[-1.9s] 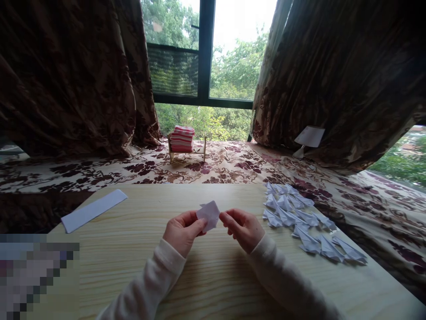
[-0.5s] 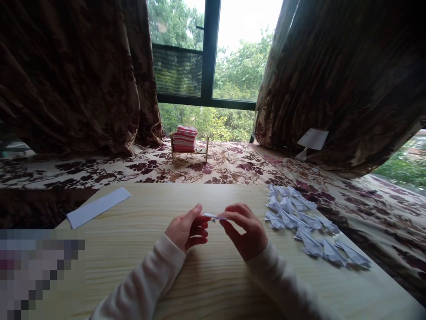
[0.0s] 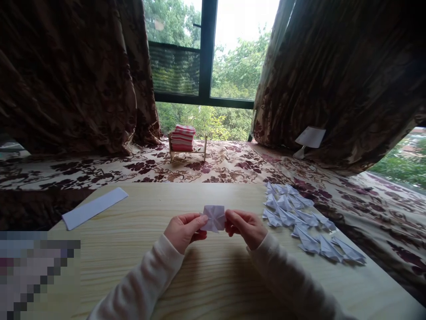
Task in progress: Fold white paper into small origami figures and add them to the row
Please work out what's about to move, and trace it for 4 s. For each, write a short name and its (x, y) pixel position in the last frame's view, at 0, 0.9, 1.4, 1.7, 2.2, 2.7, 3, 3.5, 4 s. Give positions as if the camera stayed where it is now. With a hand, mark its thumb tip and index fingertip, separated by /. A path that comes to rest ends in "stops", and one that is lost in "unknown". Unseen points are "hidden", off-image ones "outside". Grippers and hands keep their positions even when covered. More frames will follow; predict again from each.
small white origami figure: (214, 218) (220, 212) (209, 211) (209, 212) (211, 212) (208, 210) (210, 212) (211, 210) (214, 212)
right hand: (225, 211)/(224, 227) (227, 212)/(225, 214) (219, 224)/(213, 222) (216, 226)/(213, 228) (217, 223)/(216, 225) (214, 217)/(216, 223) (216, 217)/(219, 224) (215, 217)/(217, 230) (212, 219)/(214, 229)

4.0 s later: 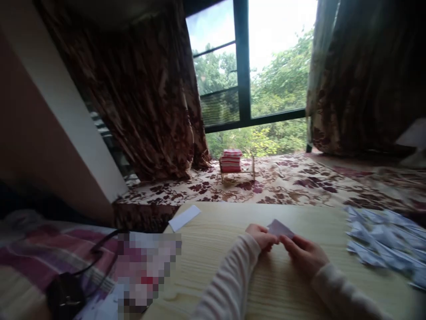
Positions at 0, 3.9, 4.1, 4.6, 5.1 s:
small white origami figure: (280, 229) hidden (284, 243) (286, 244) (287, 249)

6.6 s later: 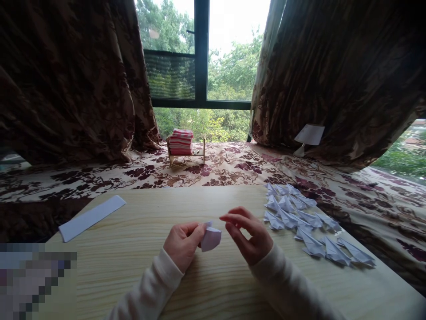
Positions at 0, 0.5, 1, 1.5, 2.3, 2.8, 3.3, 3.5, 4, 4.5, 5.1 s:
small white origami figure: (210, 237) (213, 237) (215, 236) (217, 242) (210, 228) (210, 226) (213, 225) (213, 225) (212, 221) (216, 226) (217, 230)
left hand: (210, 225)/(210, 238) (213, 227)/(217, 238) (215, 228)/(218, 234) (216, 235)/(214, 242) (210, 227)/(207, 235) (211, 227)/(210, 232) (216, 233)/(215, 244) (217, 237)/(217, 244) (212, 231)/(213, 239) (216, 233)/(217, 243) (214, 233)/(214, 238)
right hand: (226, 227)/(216, 222) (219, 231)/(217, 233) (222, 229)/(223, 238) (224, 226)/(221, 231) (223, 232)/(212, 231) (217, 233)/(213, 234) (219, 230)/(218, 235) (218, 230)/(218, 233) (214, 227)/(215, 233) (219, 223)/(220, 236) (224, 227)/(221, 226)

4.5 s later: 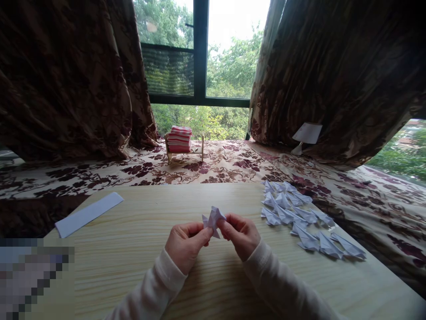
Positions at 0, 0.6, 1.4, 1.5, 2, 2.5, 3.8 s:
small white origami figure: (214, 221) (215, 226) (212, 229) (211, 229) (212, 231) stops
left hand: (214, 229)/(215, 238) (213, 229)/(212, 234) (209, 223)/(211, 227) (209, 222)/(210, 226) (211, 225)/(213, 226) (210, 222)/(212, 230) (212, 226)/(214, 230)
right hand: (217, 219)/(218, 232) (222, 222)/(219, 222) (223, 232)/(211, 220) (221, 231)/(211, 221) (219, 229)/(210, 227) (217, 230)/(211, 229) (219, 226)/(216, 223)

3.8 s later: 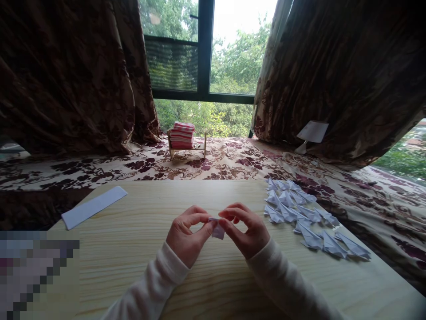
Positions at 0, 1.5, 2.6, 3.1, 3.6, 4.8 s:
small white origami figure: (217, 228) (208, 219) (276, 258) (300, 233) hidden hidden
left hand: (216, 221)/(218, 225) (204, 208)/(206, 219) (279, 245)/(269, 254) unknown
right hand: (223, 221)/(220, 218) (208, 229)/(208, 233) (303, 284)/(294, 286) (319, 244)/(310, 244) (276, 256)/(265, 250) (192, 240)/(188, 247)

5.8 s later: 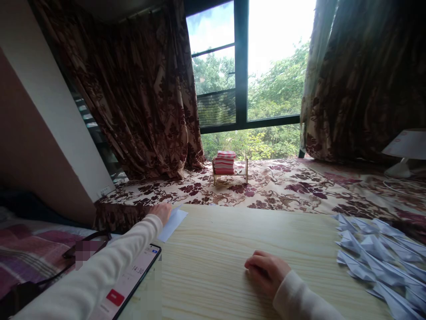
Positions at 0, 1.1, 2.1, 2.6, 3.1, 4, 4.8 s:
rectangular white paper sheet: (171, 224) (246, 226) (268, 249) (262, 253) (267, 260) (261, 259) (267, 256)
left hand: (174, 212)/(173, 207) (221, 205)/(219, 210) (254, 239)/(259, 250) (257, 248)/(260, 252) (260, 253)/(261, 254) (259, 250)/(261, 249) (260, 251)/(260, 250)
right hand: (250, 267)/(245, 272) (254, 242)/(247, 235) (265, 237)/(260, 249) (263, 248)/(255, 241) (263, 253)/(259, 253) (264, 247)/(259, 250) (268, 234)/(266, 241)

